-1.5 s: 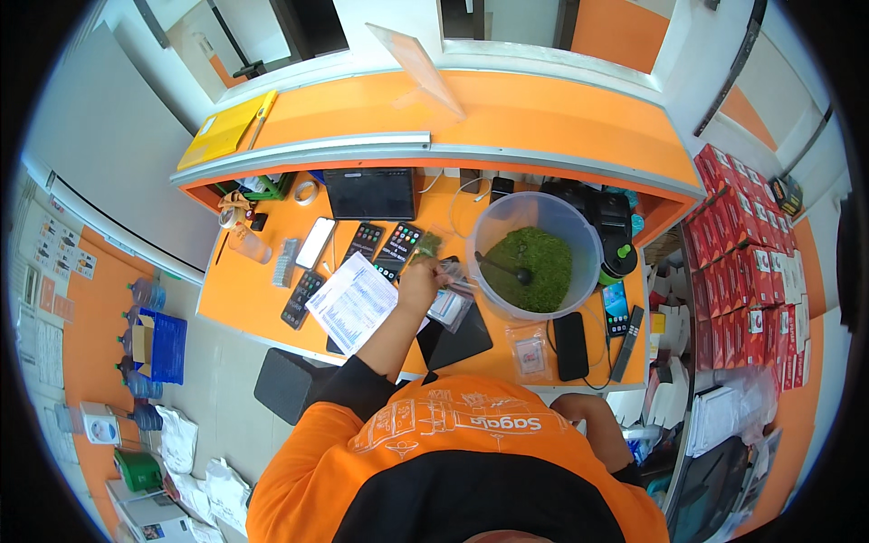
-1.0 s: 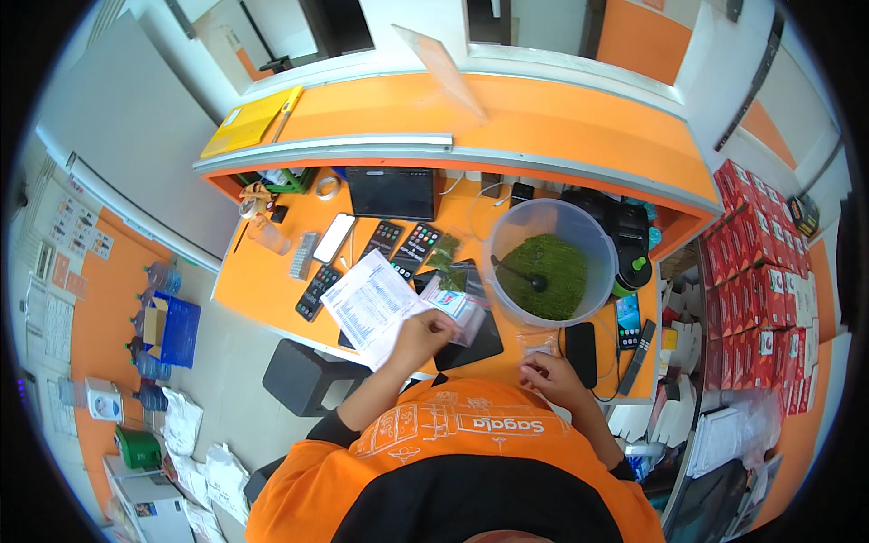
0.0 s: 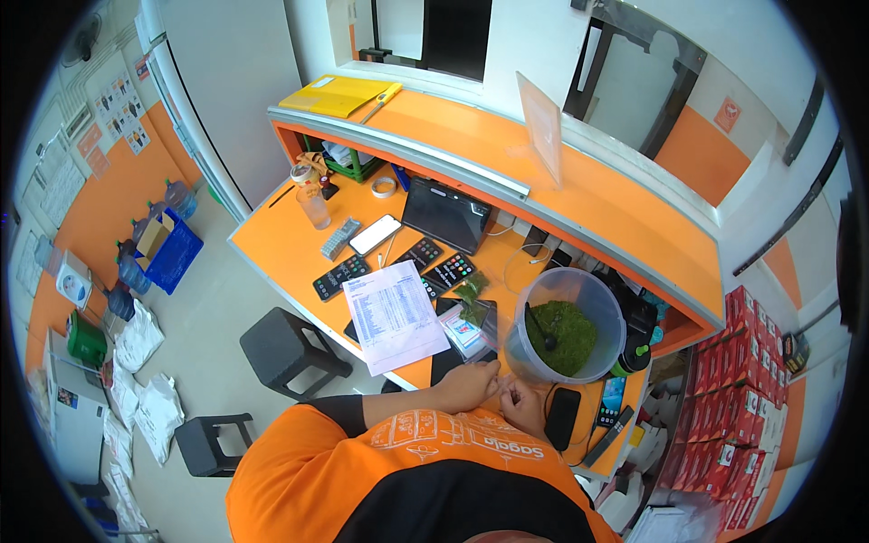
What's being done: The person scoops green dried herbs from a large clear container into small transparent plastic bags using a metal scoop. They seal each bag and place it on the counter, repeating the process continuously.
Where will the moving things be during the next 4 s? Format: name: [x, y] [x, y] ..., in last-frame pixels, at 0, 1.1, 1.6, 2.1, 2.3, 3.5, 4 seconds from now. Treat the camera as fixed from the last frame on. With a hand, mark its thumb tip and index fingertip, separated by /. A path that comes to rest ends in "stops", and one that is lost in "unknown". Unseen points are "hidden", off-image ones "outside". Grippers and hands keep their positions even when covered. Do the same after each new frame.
black long-handled scoop: [540, 327] [540, 327] [540, 327] [540, 327] [535, 323] [570, 324] [593, 313]
small clear zip bag: [500, 384] [489, 382] [489, 390] [482, 377] [471, 373] [456, 359] [498, 324]
left hand: [497, 386]/[491, 378] [489, 391]/[495, 370] [480, 397]/[493, 381] [491, 388]/[488, 376] [486, 387]/[477, 378] [466, 368]/[464, 358] [508, 332]/[505, 325]
right hand: [502, 389]/[507, 396] [496, 388]/[500, 380] [488, 396]/[487, 396] [519, 371]/[514, 366] [540, 333]/[545, 324] [565, 323]/[555, 331] [595, 308]/[581, 314]

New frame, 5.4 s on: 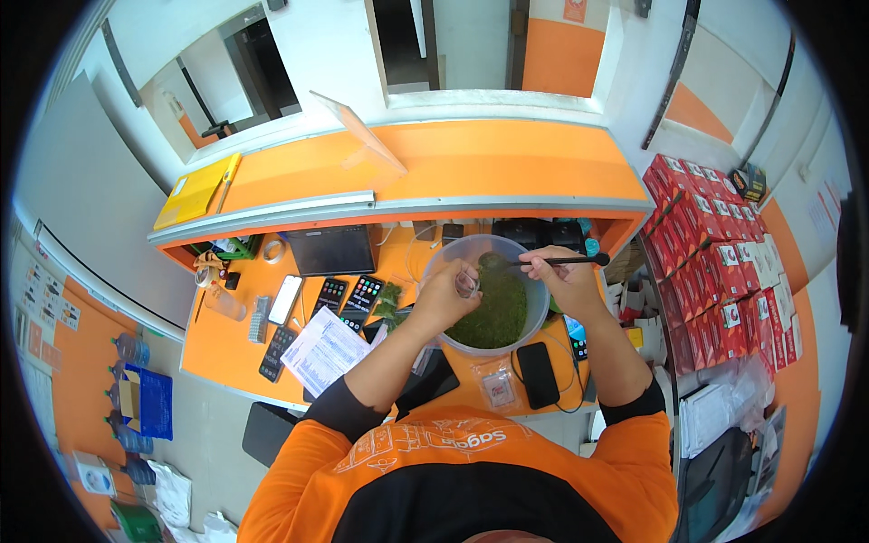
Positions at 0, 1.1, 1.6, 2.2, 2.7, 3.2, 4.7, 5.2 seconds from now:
black long-handled scoop: [540, 262] hidden hidden hidden [469, 304] stops
small clear zip bag: [467, 285] [462, 283] [487, 298] [491, 304] [499, 340] [494, 351] [408, 325] [403, 324]
left hand: [481, 298]/[472, 279] [485, 296]/[459, 257] [477, 292]/[477, 282] [485, 302]/[486, 297] [501, 341]/[497, 334] [474, 351]/[470, 344] [421, 348]/[420, 344] [409, 343]/[397, 340]
right hand: [530, 268]/[523, 261] [507, 311]/[519, 276] [508, 292]/[503, 291] [499, 302]/[500, 296] [511, 336]/[515, 331] [505, 346]/[510, 340] [560, 356]/[549, 353] [542, 360]/[531, 359]

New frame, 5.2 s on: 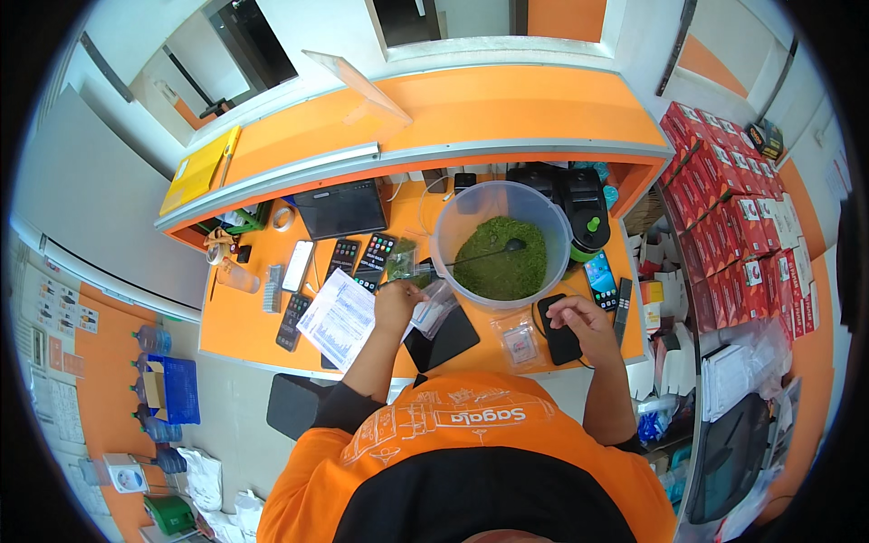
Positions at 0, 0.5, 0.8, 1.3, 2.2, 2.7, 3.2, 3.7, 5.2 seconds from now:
black long-handled scoop: [486, 255] [486, 255] [486, 255] [486, 255] [486, 255] [486, 255] [486, 255] [486, 255] [520, 258]
small clear zip bag: [433, 296] [424, 297] [434, 309] [468, 318] [461, 321] [460, 320] [460, 322] [458, 326] [405, 334]
left hand: [426, 299]/[413, 297] [420, 302]/[410, 301] [429, 314]/[427, 312] [401, 323]/[405, 323] [456, 340]/[452, 341] [457, 342]/[453, 340] [456, 344]/[447, 339] [455, 348]/[447, 329] [423, 331]/[411, 327]
right hand: [565, 312]/[553, 311] [511, 343]/[498, 334] [458, 336]/[445, 320] [473, 349]/[480, 340] [459, 337]/[457, 343] [460, 336]/[460, 342] [469, 338]/[475, 336] [463, 334]/[475, 333] [523, 262]/[526, 261]

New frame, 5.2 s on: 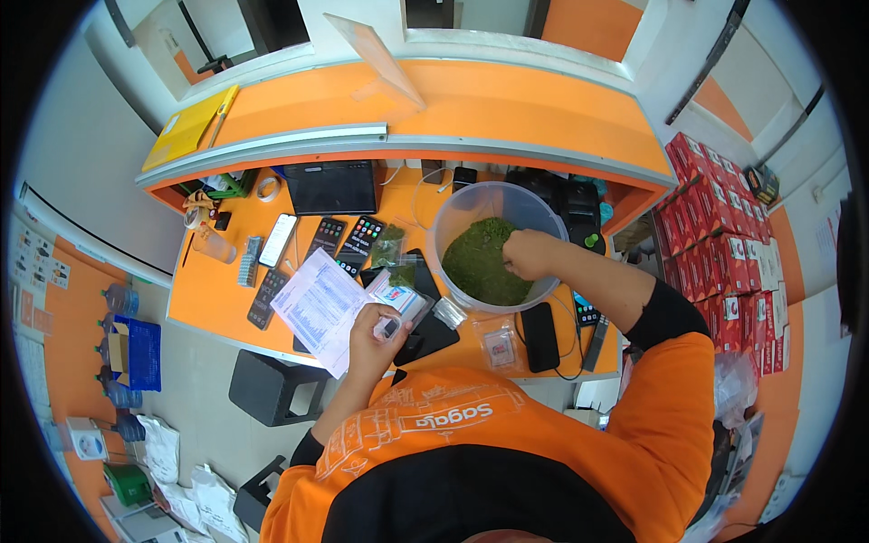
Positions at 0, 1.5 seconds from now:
black long-handled scoop: [511, 262] [529, 226]
small clear zip bag: [388, 327] [445, 257]
left hand: [408, 325]/[395, 320] [452, 266]/[444, 253]
right hand: [515, 267]/[517, 266] [547, 217]/[533, 220]

